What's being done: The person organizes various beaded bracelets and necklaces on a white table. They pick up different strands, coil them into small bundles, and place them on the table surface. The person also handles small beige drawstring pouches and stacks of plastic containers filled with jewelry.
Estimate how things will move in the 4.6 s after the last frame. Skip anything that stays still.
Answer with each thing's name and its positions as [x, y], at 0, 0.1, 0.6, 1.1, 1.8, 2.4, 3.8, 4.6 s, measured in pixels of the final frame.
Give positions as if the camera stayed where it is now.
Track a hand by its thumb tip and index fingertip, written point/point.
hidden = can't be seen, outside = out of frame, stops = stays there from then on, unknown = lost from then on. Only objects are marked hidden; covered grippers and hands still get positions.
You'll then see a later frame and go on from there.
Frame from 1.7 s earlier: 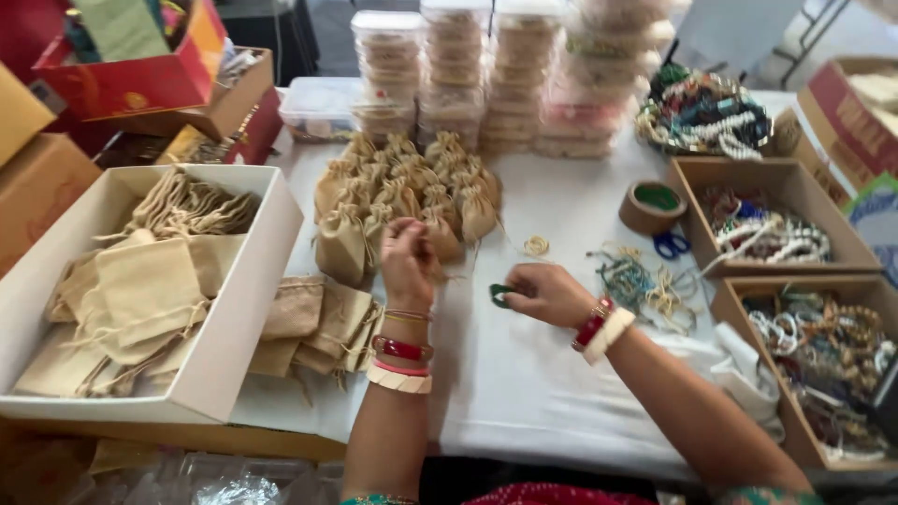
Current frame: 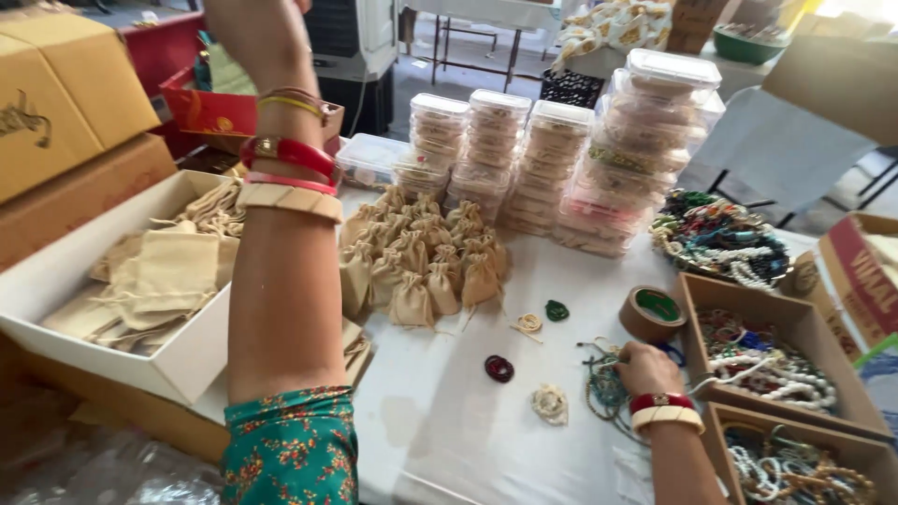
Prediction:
clear grey bead strand: hidden hidden [659, 354] [626, 307] [525, 288] [511, 329] [564, 284] [560, 290]
right hand: [616, 362]/[621, 354] [627, 357]/[627, 354] [680, 350]/[677, 345] [664, 348]/[651, 344] [673, 338]/[666, 327] [656, 268]/[653, 235] [579, 265]/[584, 256] [572, 261]/[575, 256]

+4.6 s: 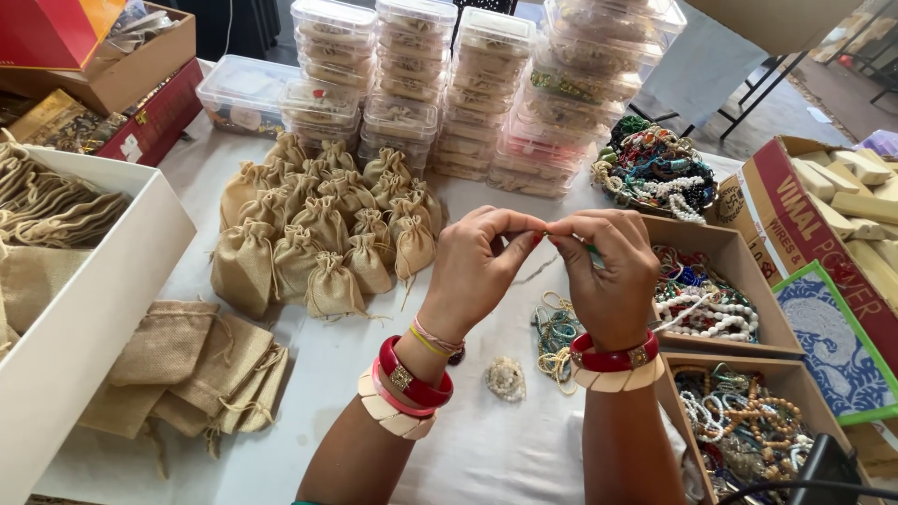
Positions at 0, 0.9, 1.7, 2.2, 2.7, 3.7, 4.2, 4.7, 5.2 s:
clear grey bead strand: [539, 267] hidden hidden [549, 245] [515, 268] [533, 267] [552, 253] [552, 256] [526, 248]
left hand: [537, 233]/[540, 224] [531, 226]/[538, 227] [535, 234]/[538, 232] [546, 237]/[545, 227] [523, 225]/[538, 211] [528, 225]/[535, 192] [519, 246]/[531, 246] [547, 262]/[554, 256] [503, 240]/[521, 226]
right hand: [554, 229]/[559, 223] [564, 220]/[550, 238] [563, 230]/[547, 247] [592, 236]/[579, 235] [542, 260]/[544, 250] [551, 283]/[561, 273] [561, 269]/[567, 254] [549, 288]/[564, 284] [545, 281]/[554, 266]

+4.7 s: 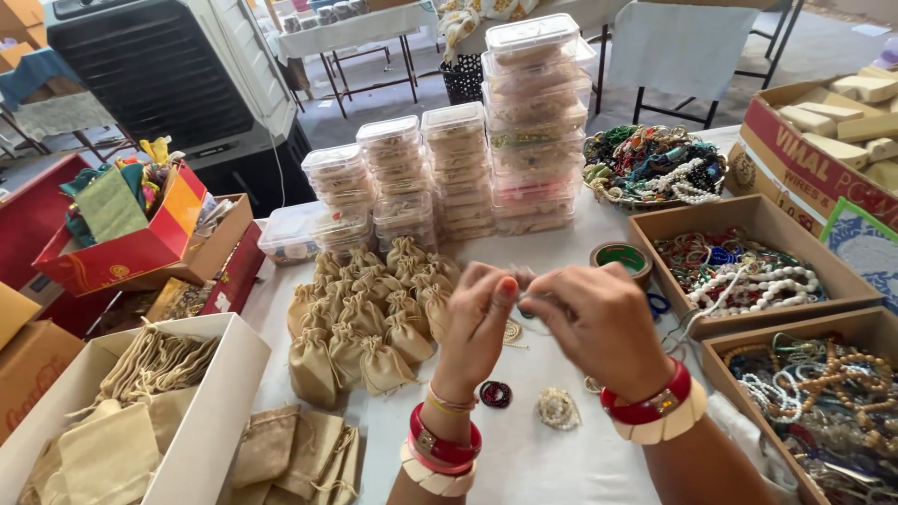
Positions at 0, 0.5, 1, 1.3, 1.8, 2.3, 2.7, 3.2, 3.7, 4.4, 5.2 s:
clear grey bead strand: [519, 278] [495, 279] [491, 271] [498, 271] [497, 270] [495, 270] [478, 270] [522, 285] [503, 281] [555, 295] [573, 288]
left hand: [516, 284]/[528, 277] [476, 278]/[488, 263] [475, 281]/[471, 267] [481, 284]/[476, 270] [491, 275]/[505, 273] [485, 280]/[494, 271] [483, 269]/[479, 258] [523, 300]/[522, 290] [504, 291]/[499, 283] [493, 318]/[484, 314] [515, 336]/[507, 312]
right hand: [522, 304]/[534, 297] [519, 300]/[519, 286] [538, 291]/[529, 269] [543, 293]/[536, 282] [537, 280]/[532, 268] [532, 271]/[533, 263] [510, 298]/[508, 291] [541, 287]/[535, 259] [517, 287]/[516, 286] [558, 288]/[568, 285] [587, 351]/[602, 338]

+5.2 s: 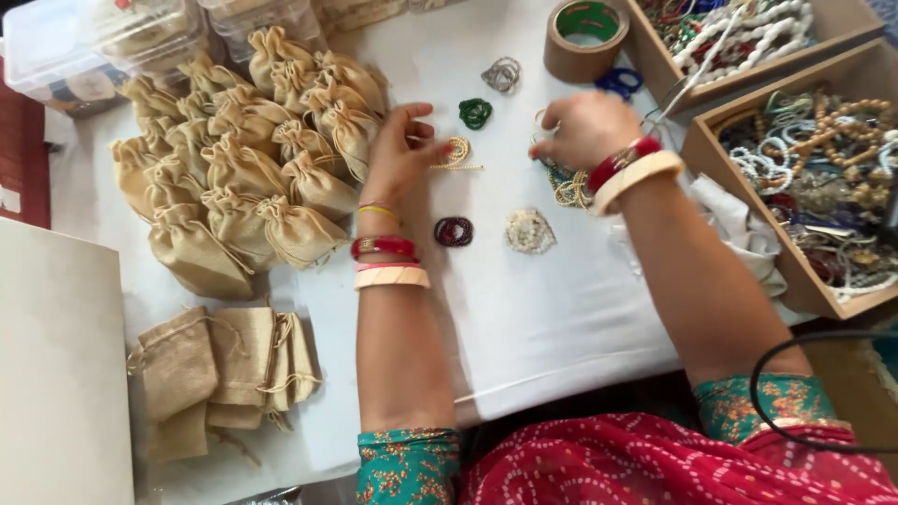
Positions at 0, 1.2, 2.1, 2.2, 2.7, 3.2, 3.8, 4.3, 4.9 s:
pale green bead strand: [540, 129] [677, 51] [592, 102] [579, 81] [601, 107] [582, 54] [591, 102] [523, 166] [514, 183]
left hand: [446, 145]/[430, 114] [560, 101]/[571, 109] [546, 107]/[568, 107] [533, 84]/[560, 82] [555, 111]/[566, 96] [550, 77]/[559, 40] [562, 111]/[571, 113] [524, 147]/[506, 149] [510, 166]/[486, 154]
right hand: [535, 147]/[551, 127] [699, 28]/[686, 48] [593, 93]/[588, 92] [579, 101]/[574, 96] [595, 92]/[605, 93] [555, 128]/[558, 119] [595, 99]/[580, 99] [531, 153]/[525, 155] [527, 178]/[532, 177]

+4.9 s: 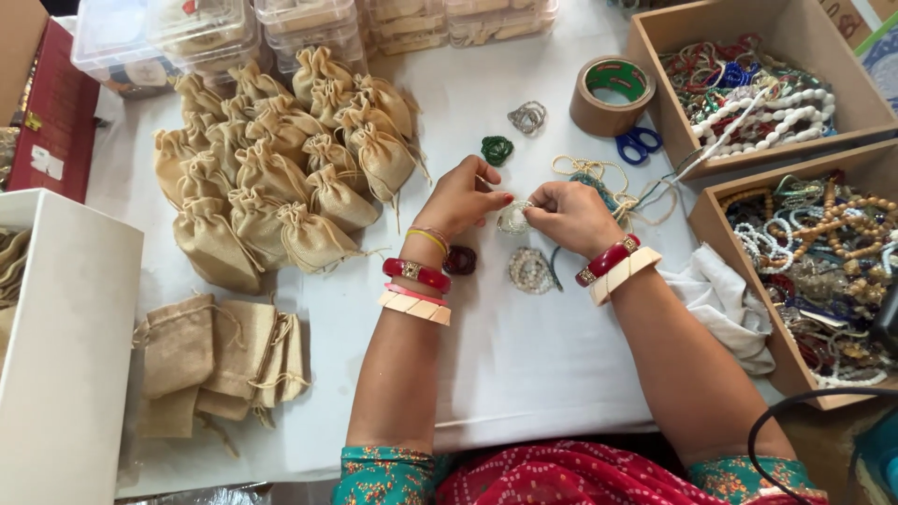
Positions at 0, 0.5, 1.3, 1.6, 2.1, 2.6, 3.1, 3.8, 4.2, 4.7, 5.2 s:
teal bead strand: [554, 264] [554, 264] [577, 183] [545, 135] [493, 140] [482, 144] [501, 180] [586, 197] [546, 250] [534, 239] [573, 185]
left hand: [513, 198]/[492, 184] [492, 186]/[485, 172] [568, 187]/[563, 190] [465, 119]/[485, 135] [296, 114]/[331, 129] [152, 126]/[194, 163] [284, 91]/[283, 131] [536, 148]/[549, 131] [552, 165]/[564, 151] [552, 167]/[560, 159] [564, 161]/[563, 166]
right hand: [527, 212]/[532, 212] [561, 195]/[557, 185] [570, 192]/[574, 176] [595, 172]/[592, 161] [619, 138]/[622, 125] [655, 126]/[657, 115] [701, 118]/[693, 102] [708, 117]/[699, 103] [606, 156]/[595, 131] [575, 165]/[582, 156] [578, 155]/[591, 157]

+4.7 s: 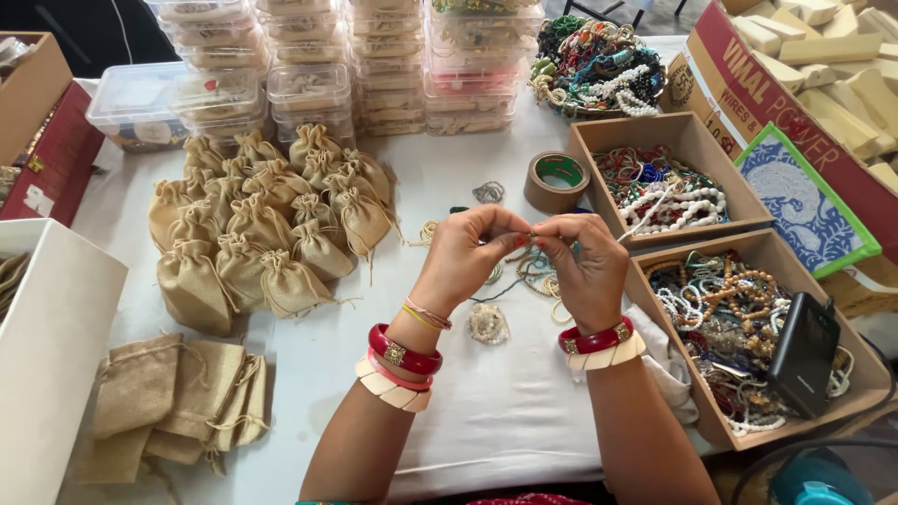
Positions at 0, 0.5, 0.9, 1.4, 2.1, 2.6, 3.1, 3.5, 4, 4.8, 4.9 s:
teal bead strand: [505, 288] [538, 244] [536, 243] [533, 244] [526, 209] [549, 223] [527, 226] [539, 243] [512, 236] [525, 208] [527, 207]
left hand: [519, 235]/[525, 230] [529, 230]/[528, 234] [523, 226]/[524, 229] [524, 228]/[524, 228] [499, 197]/[515, 214] [537, 233]/[541, 230] [514, 226]/[524, 218] [522, 241]/[533, 240] [505, 210]/[506, 198] [525, 226]/[539, 207] [529, 229]/[538, 201]
right hand: [537, 234]/[543, 228] [540, 226]/[550, 230] [549, 227]/[545, 221] [546, 222]/[541, 228] [563, 211]/[553, 230] [559, 215]/[559, 226] [523, 238]/[534, 241] [546, 225]/[558, 225] [518, 241]/[530, 239] [523, 255]/[523, 211] [524, 248]/[528, 229]

